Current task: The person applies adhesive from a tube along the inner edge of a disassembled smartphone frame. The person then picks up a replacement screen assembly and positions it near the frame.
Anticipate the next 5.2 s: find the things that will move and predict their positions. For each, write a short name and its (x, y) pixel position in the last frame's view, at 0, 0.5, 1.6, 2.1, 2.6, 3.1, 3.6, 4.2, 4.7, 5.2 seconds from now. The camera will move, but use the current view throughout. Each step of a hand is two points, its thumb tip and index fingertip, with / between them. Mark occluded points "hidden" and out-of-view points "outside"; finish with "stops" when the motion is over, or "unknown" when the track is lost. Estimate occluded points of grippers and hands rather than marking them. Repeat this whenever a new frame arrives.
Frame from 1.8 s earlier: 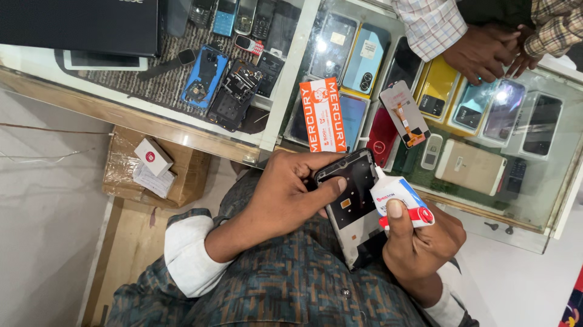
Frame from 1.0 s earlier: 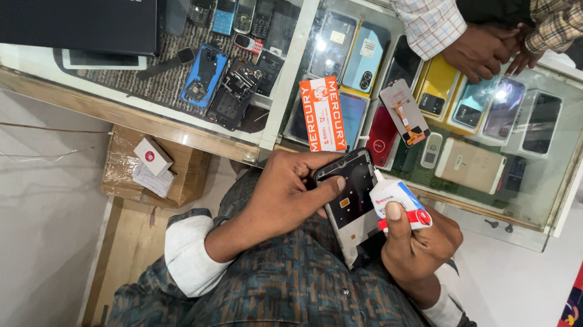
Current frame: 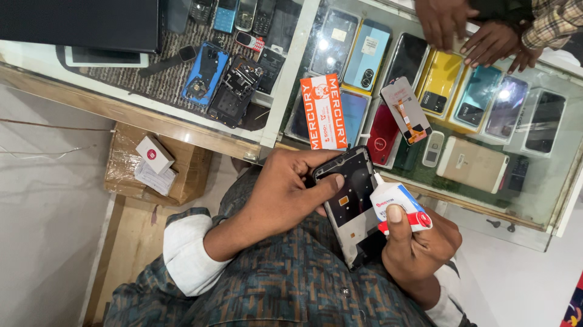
black and silver smartphone frame: (354, 205) (349, 189) (357, 176) (356, 168) (354, 167) (361, 158) (357, 154) (347, 150) (342, 147) (334, 149)
white, blue and red adhesive tube: (397, 205) (390, 192) (394, 185) (393, 178) (391, 179) (398, 172) (395, 170) (387, 167) (384, 167) (377, 170)
left hand: (342, 178)/(355, 167) (335, 164)/(349, 154) (346, 153)/(357, 143) (345, 146)/(356, 136) (343, 145)/(354, 132) (350, 137)/(360, 125) (346, 133)/(354, 119) (335, 128)/(345, 115) (329, 124)/(339, 111) (323, 128)/(332, 114)
right hand: (395, 203)/(391, 207) (387, 190)/(385, 199) (395, 182)/(392, 182) (392, 175)/(390, 179) (390, 176)/(387, 180) (398, 170)/(395, 168) (394, 168)/(392, 165) (386, 166)/(385, 164) (383, 164)/(382, 162) (376, 167)/(373, 171)

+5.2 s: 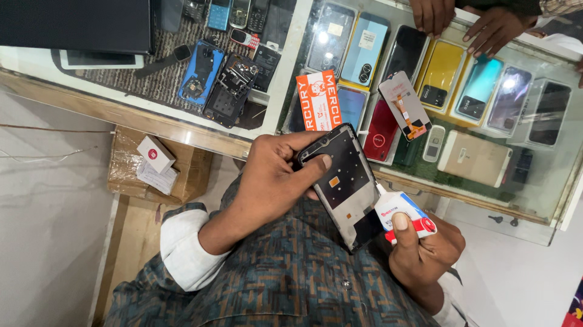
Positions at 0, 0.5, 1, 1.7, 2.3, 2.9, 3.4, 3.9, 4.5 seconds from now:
black and silver smartphone frame: (344, 187) (340, 186) (341, 186) (331, 186) (324, 191) (300, 196) (287, 199) (278, 199) (259, 196)
white, blue and red adhesive tube: (401, 213) (398, 214) (402, 216) (396, 220) (394, 228) (377, 235) (370, 240) (366, 244) (358, 245)
left hand: (329, 158)/(340, 138) (323, 159)/(335, 140) (325, 159)/(335, 137) (312, 159)/(322, 137) (304, 163)/(317, 142) (280, 167)/(292, 145) (264, 171)/(280, 150) (253, 172)/(265, 149) (231, 169)/(243, 143)
right hand: (401, 210)/(394, 212) (399, 214)/(396, 210) (401, 215)/(397, 213) (396, 218)/(391, 221) (394, 227)/(391, 218) (377, 233)/(373, 232) (369, 240)/(367, 237) (365, 244)/(363, 239) (357, 246)/(354, 246)

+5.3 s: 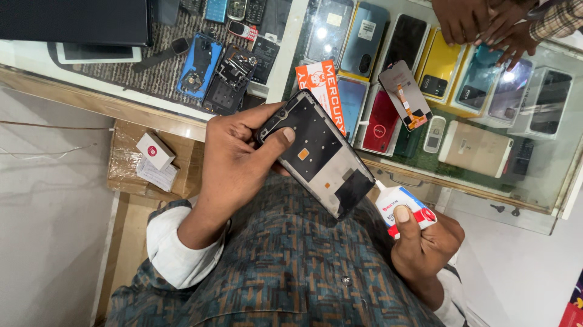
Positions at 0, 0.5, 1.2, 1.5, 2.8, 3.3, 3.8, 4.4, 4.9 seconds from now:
black and silver smartphone frame: (314, 154) (255, 169) outside outside outside outside hidden outside outside
white, blue and red adhesive tube: (402, 207) (381, 224) outside outside (345, 322) (432, 325) (362, 313) (443, 310) hidden
left hand: (291, 129)/(298, 105) (216, 136)/(226, 112) outside outside outside outside unknown
right hand: (402, 204)/(397, 199) (386, 224)/(381, 212) outside/(217, 301) outside outside/(339, 305) outside outside/(326, 294) (386, 300)/(402, 289) unknown

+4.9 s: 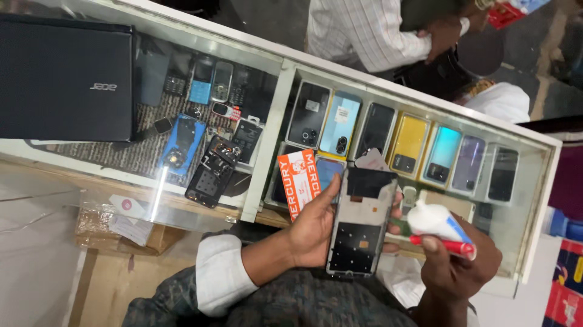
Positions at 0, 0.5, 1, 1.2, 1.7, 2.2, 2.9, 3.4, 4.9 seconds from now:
black and silver smartphone frame: (361, 223) (372, 225) (378, 228) (378, 229) (379, 233) (376, 235) (378, 237) (378, 239) (382, 245)
white, blue and red adhesive tube: (439, 227) (397, 212) (407, 213) (408, 212) (410, 216) (408, 218) (409, 221) (411, 223) (419, 231)
left hand: (335, 172)/(394, 191) (352, 185)/(389, 192) (360, 192)/(395, 204) (361, 191)/(396, 204) (362, 193)/(398, 206) (362, 194)/(397, 209) (364, 197)/(399, 212) (364, 199)/(399, 212) (367, 204)/(403, 213)
right hand: (427, 232)/(438, 215) (382, 214)/(396, 208) (395, 218)/(408, 213) (395, 218)/(410, 216) (399, 221)/(409, 218) (396, 223)/(410, 225) (397, 224)/(409, 228) (400, 225)/(410, 229) (410, 231)/(418, 243)

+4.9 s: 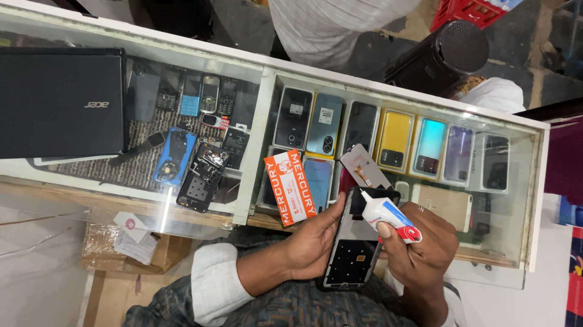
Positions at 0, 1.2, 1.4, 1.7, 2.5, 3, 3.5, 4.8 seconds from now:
white, blue and red adhesive tube: (389, 217) (393, 220) (394, 220) (394, 219) (400, 220) (401, 221) (403, 219) (411, 222)
right hand: (379, 217)/(389, 230) (384, 222)/(388, 228) (385, 222)/(389, 228) (386, 219)/(390, 219) (390, 220)/(393, 224) (393, 223)/(395, 221) (397, 221)/(399, 221) (406, 222)/(405, 214)

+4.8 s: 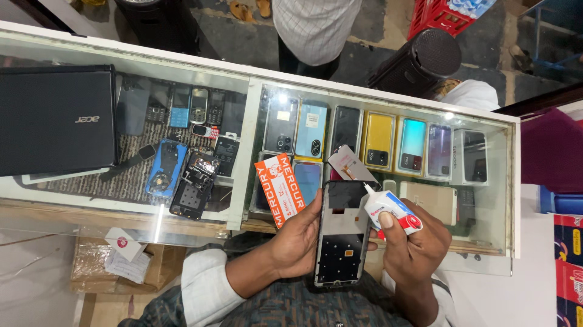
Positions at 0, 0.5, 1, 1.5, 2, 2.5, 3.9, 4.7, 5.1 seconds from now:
black and silver smartphone frame: (344, 234) (344, 234) (343, 235) (342, 234) (342, 235) (343, 227) (345, 205) (345, 222) (343, 221)
white, blue and red adhesive tube: (390, 211) (392, 210) (395, 211) (395, 212) (397, 213) (395, 205) (394, 194) (394, 204) (392, 205)
left hand: (316, 190)/(363, 195) (318, 188)/(368, 199) (316, 191)/(365, 203) (316, 195)/(363, 202) (315, 199)/(361, 202) (315, 191)/(363, 195) (318, 177)/(356, 180) (319, 188)/(362, 194) (320, 193)/(358, 195)
right hand: (385, 211)/(384, 204) (387, 210)/(385, 207) (391, 213)/(381, 211) (392, 212)/(390, 203) (392, 216)/(384, 206) (393, 205)/(388, 194) (393, 194)/(392, 181) (390, 204)/(383, 193) (389, 205)/(383, 196)

